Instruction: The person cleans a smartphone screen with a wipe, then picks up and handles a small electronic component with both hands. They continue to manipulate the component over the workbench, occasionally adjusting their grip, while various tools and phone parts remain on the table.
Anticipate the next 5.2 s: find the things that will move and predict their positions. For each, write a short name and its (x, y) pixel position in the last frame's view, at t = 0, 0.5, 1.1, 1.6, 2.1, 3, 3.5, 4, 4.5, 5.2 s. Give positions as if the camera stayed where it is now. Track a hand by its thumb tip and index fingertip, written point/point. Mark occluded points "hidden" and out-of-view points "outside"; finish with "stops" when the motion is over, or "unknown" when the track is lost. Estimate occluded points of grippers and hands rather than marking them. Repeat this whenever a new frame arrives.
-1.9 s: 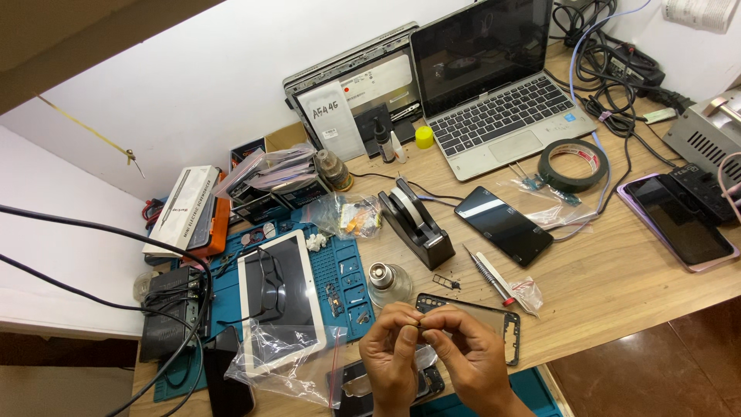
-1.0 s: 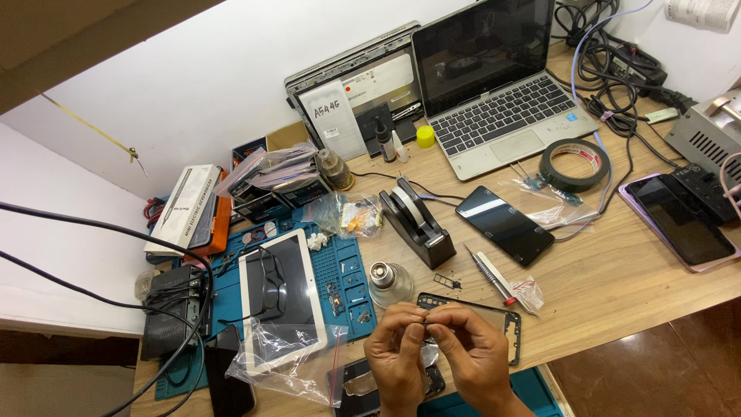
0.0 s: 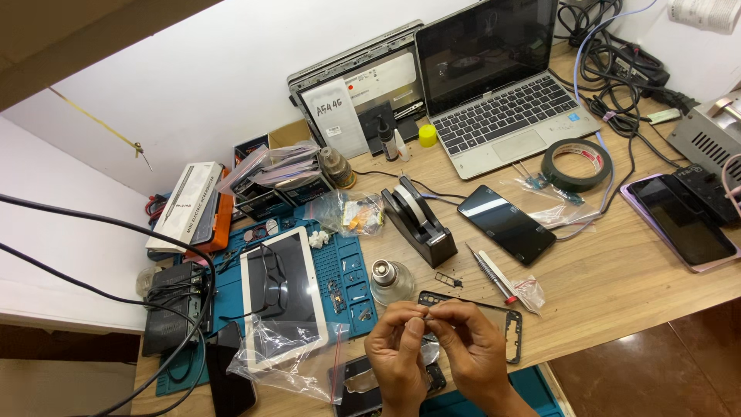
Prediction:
tiny dark electronic component: (425, 317) (426, 316) (428, 316) (427, 315) (427, 314) (428, 314) (428, 313) (427, 313) (426, 322) (418, 353)
left hand: (417, 318)/(424, 318) (418, 317)/(425, 319) (420, 317)/(427, 319) (420, 317)/(426, 317) (419, 316)/(425, 316) (421, 317)/(428, 317) (421, 317)/(428, 317) (419, 316)/(426, 318) (420, 323)/(425, 319) (413, 343)/(418, 344)
right hand: (433, 324)/(432, 314) (433, 323)/(432, 317) (434, 322)/(434, 312) (435, 320)/(434, 314) (434, 323)/(436, 309) (436, 321)/(435, 314) (436, 320)/(435, 314) (435, 324)/(442, 306) (438, 329)/(444, 313) (420, 365)/(429, 353)

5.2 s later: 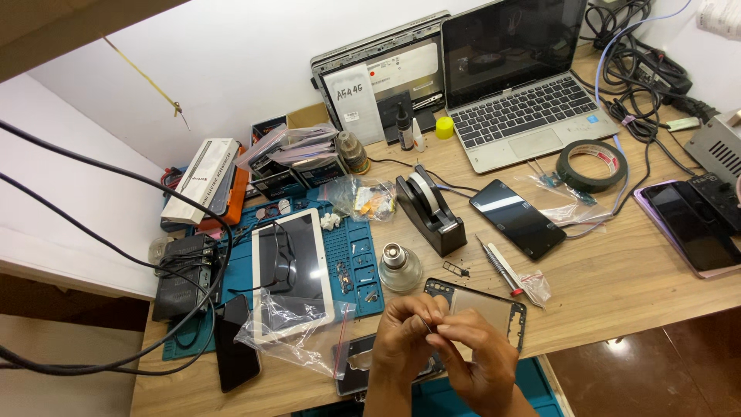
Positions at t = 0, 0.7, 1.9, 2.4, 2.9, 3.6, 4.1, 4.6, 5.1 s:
tiny dark electronic component: (428, 328) (431, 370) (429, 376) (429, 376) (436, 370) (437, 349) (443, 365) (446, 362) (453, 360)
left hand: (423, 318)/(428, 320) (424, 356)/(431, 356) (423, 365)/(430, 363) (422, 365)/(429, 363) (425, 361)/(435, 358) (431, 349)/(435, 345) (435, 364)/(440, 363) (437, 367)/(441, 363) (445, 360)/(448, 353)
right hand: (430, 339)/(439, 328) (423, 382)/(439, 373) (426, 390)/(434, 378) (423, 391)/(434, 378) (428, 386)/(450, 364) (475, 368)/(497, 345) (459, 393)/(473, 367) (454, 382)/(458, 360) (461, 371)/(463, 356)

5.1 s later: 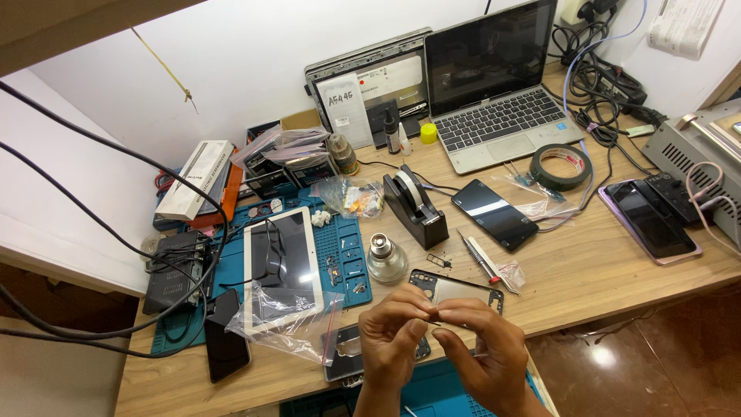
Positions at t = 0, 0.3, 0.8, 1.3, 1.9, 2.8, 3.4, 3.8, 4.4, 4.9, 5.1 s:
tiny dark electronic component: (432, 321) (427, 314) (408, 313) (411, 319) (413, 320) (412, 303) (392, 350) (383, 354) (383, 356) (410, 370) (424, 374)
left hand: (425, 320)/(428, 316) (415, 307)/(420, 304) (399, 302)/(407, 305) (402, 309)/(411, 310) (403, 312)/(412, 313) (405, 306)/(406, 302) (390, 354)/(393, 348) (379, 358)/(384, 354) (380, 359)/(382, 354) (403, 368)/(408, 368) (412, 368)/(418, 368)
right hand: (439, 330)/(441, 316) (427, 327)/(436, 301) (408, 330)/(413, 315) (411, 331)/(418, 321) (414, 336)/(422, 323) (476, 335)/(480, 312) (474, 370)/(476, 355) (476, 364)/(478, 350) (466, 367)/(467, 358) (442, 383)/(443, 369) (435, 385)/(440, 372)

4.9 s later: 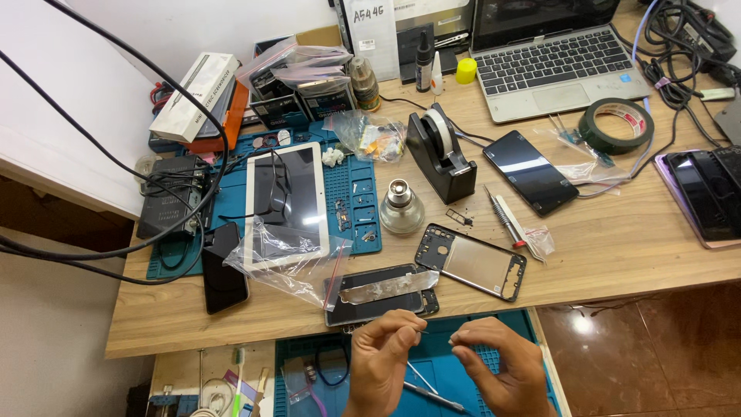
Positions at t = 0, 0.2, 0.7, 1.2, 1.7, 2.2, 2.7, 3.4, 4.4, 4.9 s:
tiny dark electronic component: (420, 330) (434, 336) (451, 333) (452, 332) (452, 333) (454, 335) (448, 333) (456, 328) (451, 329) (430, 320)
left hand: (412, 327)/(418, 328) (422, 328)/(428, 329) (439, 331)/(444, 330) (446, 335)/(450, 337) (448, 336)/(452, 337) (448, 340)/(451, 337) (442, 338)/(447, 329) (449, 344)/(451, 324) (446, 335)/(450, 328) (421, 328)/(424, 320)
right hand: (455, 348)/(457, 334) (448, 350)/(455, 337) (458, 347)/(467, 331) (456, 347)/(459, 331) (455, 344)/(458, 337) (459, 342)/(458, 337) (461, 340)/(463, 335) (457, 341)/(458, 336) (453, 339)/(456, 328) (502, 316)/(503, 311)

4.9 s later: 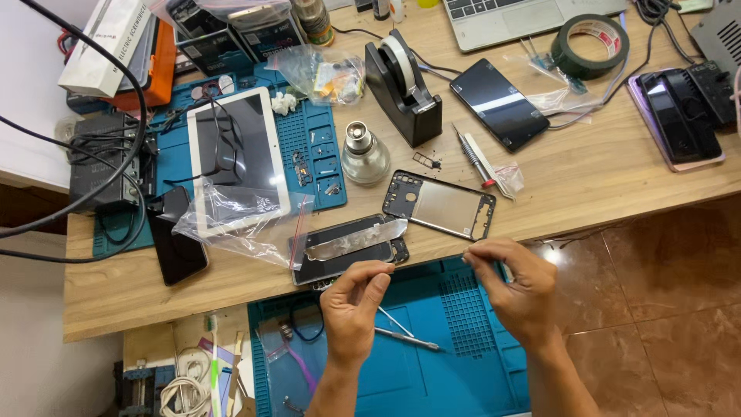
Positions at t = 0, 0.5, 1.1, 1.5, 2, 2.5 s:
tiny dark electronic component: (395, 268) (371, 279) (362, 316) (358, 324) (355, 316) (353, 316)
left hand: (385, 277)/(388, 268) (359, 290)/(364, 281) (354, 321)/(360, 311) (348, 331)/(354, 320) (346, 322)/(352, 312) (344, 322)/(348, 311)
right hand: (467, 256)/(468, 251) (453, 313)/(446, 301) (456, 332)/(443, 317) (489, 316)/(484, 303) (493, 311)/(485, 298) (505, 347)/(490, 336)

